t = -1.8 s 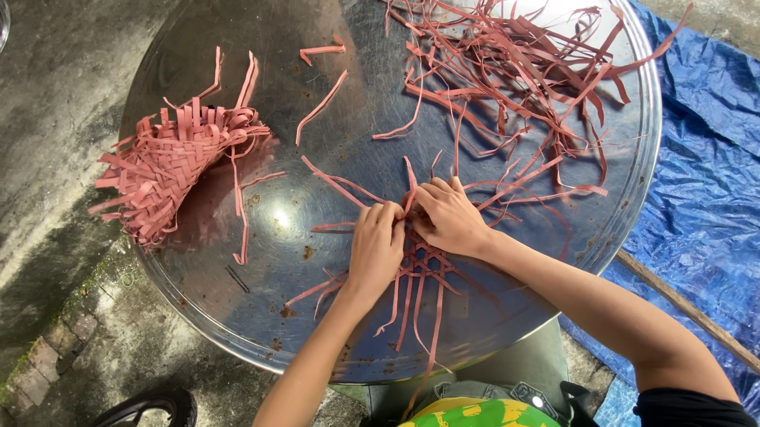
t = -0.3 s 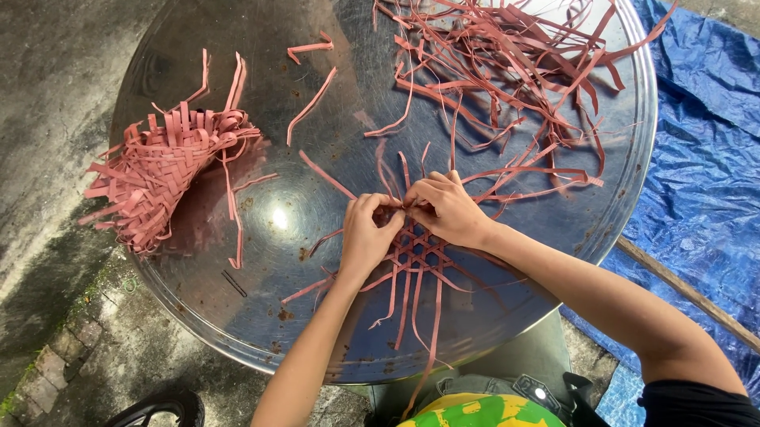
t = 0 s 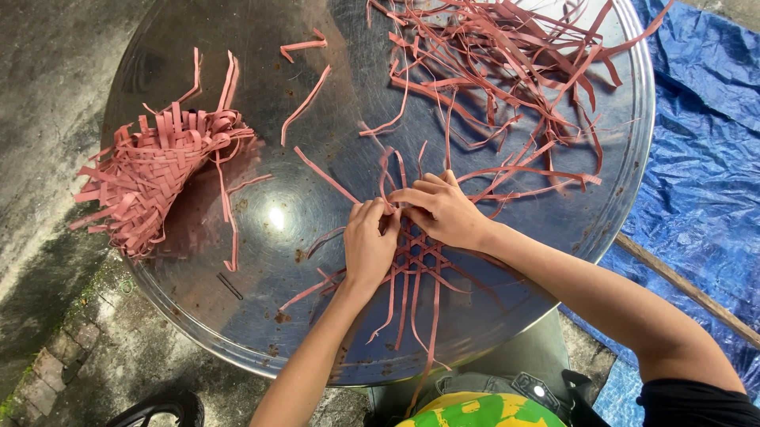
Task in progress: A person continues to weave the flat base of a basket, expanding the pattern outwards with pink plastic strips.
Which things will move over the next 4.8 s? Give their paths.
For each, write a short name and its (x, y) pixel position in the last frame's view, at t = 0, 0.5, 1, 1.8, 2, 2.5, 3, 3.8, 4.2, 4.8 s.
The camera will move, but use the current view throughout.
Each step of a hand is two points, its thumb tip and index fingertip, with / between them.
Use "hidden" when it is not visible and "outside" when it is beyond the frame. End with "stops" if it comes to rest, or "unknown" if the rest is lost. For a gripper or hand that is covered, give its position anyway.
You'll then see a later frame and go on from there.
left hand: (395, 212)/(391, 222) (394, 207)/(389, 207) (392, 212)/(388, 217) (391, 210)/(386, 218) (391, 209)/(386, 219) (395, 210)/(389, 215) (390, 243)/(384, 241) (396, 249)/(383, 237) (391, 214)/(406, 197) (403, 213)/(395, 206)
right hand: (406, 208)/(394, 204) (406, 208)/(394, 195) (406, 209)/(399, 209) (413, 212)/(418, 208) (415, 210)/(420, 207) (419, 209)/(424, 207) (419, 205)/(425, 209) (417, 204)/(425, 203) (417, 203)/(421, 203) (419, 204)/(414, 205)

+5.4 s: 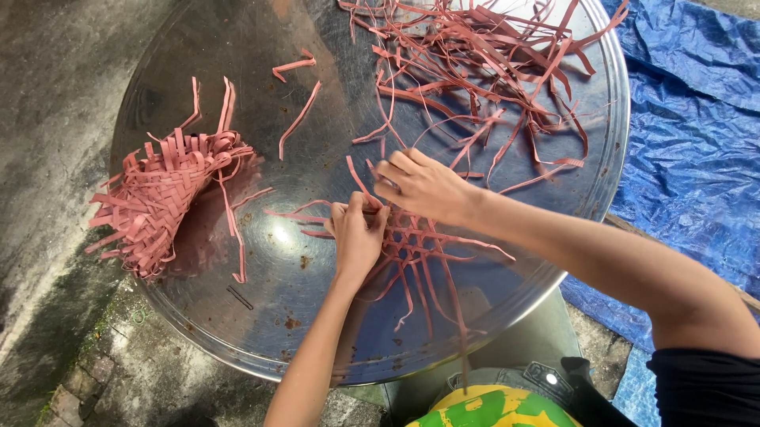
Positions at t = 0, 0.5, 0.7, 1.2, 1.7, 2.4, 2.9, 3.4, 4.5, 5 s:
left hand: (387, 212)/(376, 215) (382, 207)/(382, 206) (381, 206)/(384, 208) (376, 204)/(381, 205) (384, 202)/(381, 206) (377, 198)/(377, 204) (383, 200)/(379, 204) (399, 208)/(400, 202) (394, 202)/(387, 206) (389, 203)/(387, 209)
right hand: (388, 182)/(387, 186) (403, 189)/(388, 180) (387, 184)/(381, 178) (392, 189)/(399, 195) (403, 184)/(398, 180) (404, 196)/(409, 195) (405, 196)/(411, 194) (405, 197)/(413, 197) (443, 216)/(462, 212) (456, 219)/(471, 215)

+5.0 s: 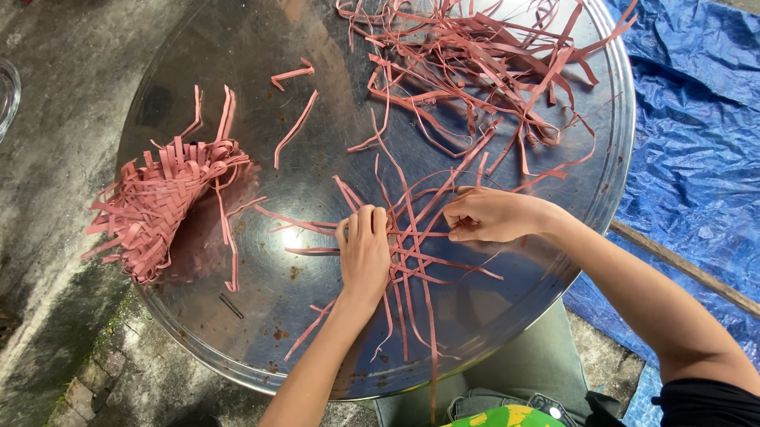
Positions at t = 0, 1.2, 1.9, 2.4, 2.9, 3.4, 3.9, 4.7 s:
left hand: (384, 218)/(382, 225) (394, 224)/(393, 224) (377, 222)/(372, 226) (376, 220)/(375, 220) (384, 219)/(382, 218) (375, 219)/(374, 225) (383, 218)/(369, 201) (397, 224)/(394, 222)
right hand: (452, 237)/(468, 233) (409, 207)/(416, 222) (376, 211)/(372, 202) (375, 220)/(378, 223) (403, 220)/(400, 212) (395, 218)/(404, 213) (400, 216)/(404, 214) (411, 201)/(414, 193)

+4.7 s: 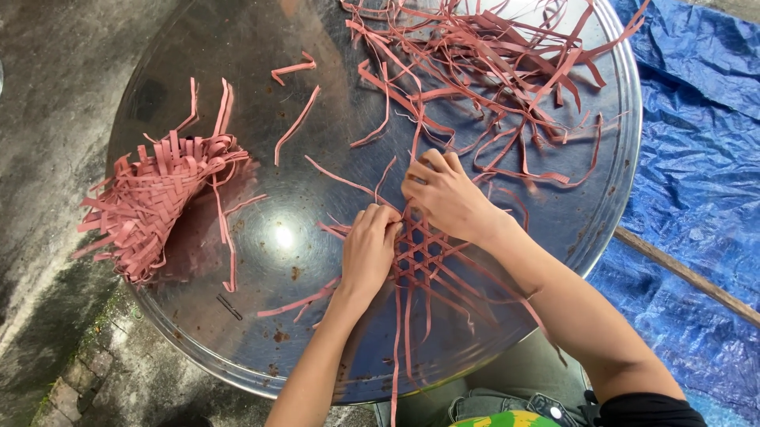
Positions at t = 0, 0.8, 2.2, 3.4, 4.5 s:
left hand: (398, 227)/(395, 225) (382, 220)/(384, 221) (378, 223)/(393, 219) (399, 218)/(398, 210) (391, 223)/(399, 218)
right hand: (413, 204)/(416, 196) (425, 225)/(412, 216) (404, 195)/(394, 190) (408, 210)/(411, 209) (409, 217)/(409, 210)

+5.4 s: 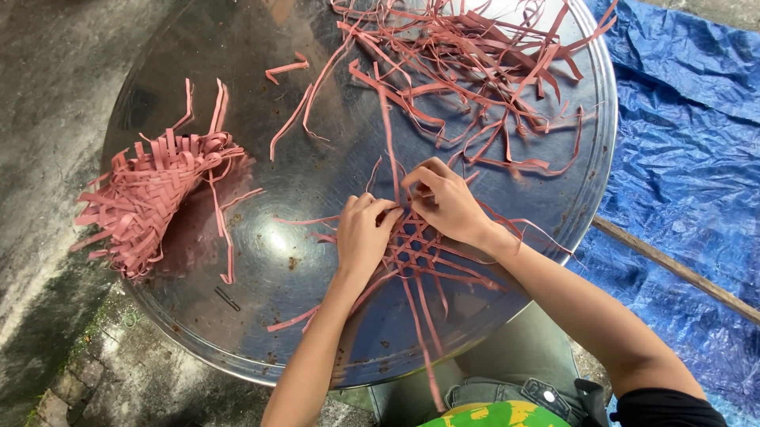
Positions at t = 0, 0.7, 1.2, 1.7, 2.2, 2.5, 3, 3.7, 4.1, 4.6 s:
flat woven pink basket base: (410, 243) (395, 236) (392, 228) (403, 232) (402, 237) (402, 237) (398, 238) (395, 240) stops
left hand: (398, 210)/(394, 208) (390, 188)/(385, 191) (368, 188)/(364, 192) (371, 197)/(373, 199) (377, 197)/(372, 205) (380, 198)/(375, 203) (371, 200)/(371, 207) (370, 204)/(370, 210) (370, 205)/(372, 213) (390, 217)/(380, 211)
right hand: (417, 201)/(403, 186) (411, 192)/(410, 194) (398, 196)/(389, 194) (375, 184)/(380, 189) (395, 215)/(379, 199) (394, 193)/(393, 188) (396, 201)/(400, 196) (389, 206)/(405, 205) stops

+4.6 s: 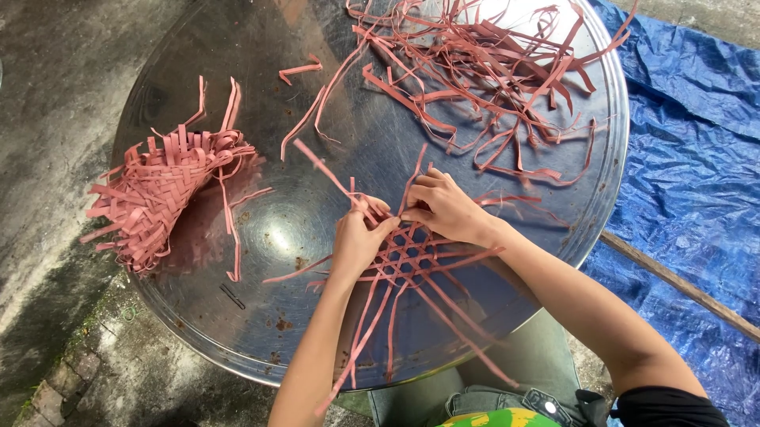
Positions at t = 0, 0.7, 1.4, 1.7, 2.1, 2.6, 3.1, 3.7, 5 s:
flat woven pink basket base: (403, 250) (390, 230) (389, 235) (392, 236) (395, 243) (403, 243) (403, 242) (404, 248) (402, 251)
left hand: (398, 223)/(388, 216) (363, 202)/(366, 199) (376, 208)/(374, 212) (374, 211)/(369, 217) (382, 224)/(377, 226) (384, 221)/(381, 224) (379, 221)/(374, 226) (386, 265)/(369, 247) (373, 265)/(373, 266)
right hand: (399, 216)/(416, 214) (411, 213)/(412, 217) (401, 204)/(403, 206) (402, 208)/(408, 210) (406, 216)/(389, 204) (390, 219)/(392, 214) (398, 214)/(400, 217) (395, 214)/(405, 217) (398, 221)/(400, 226)

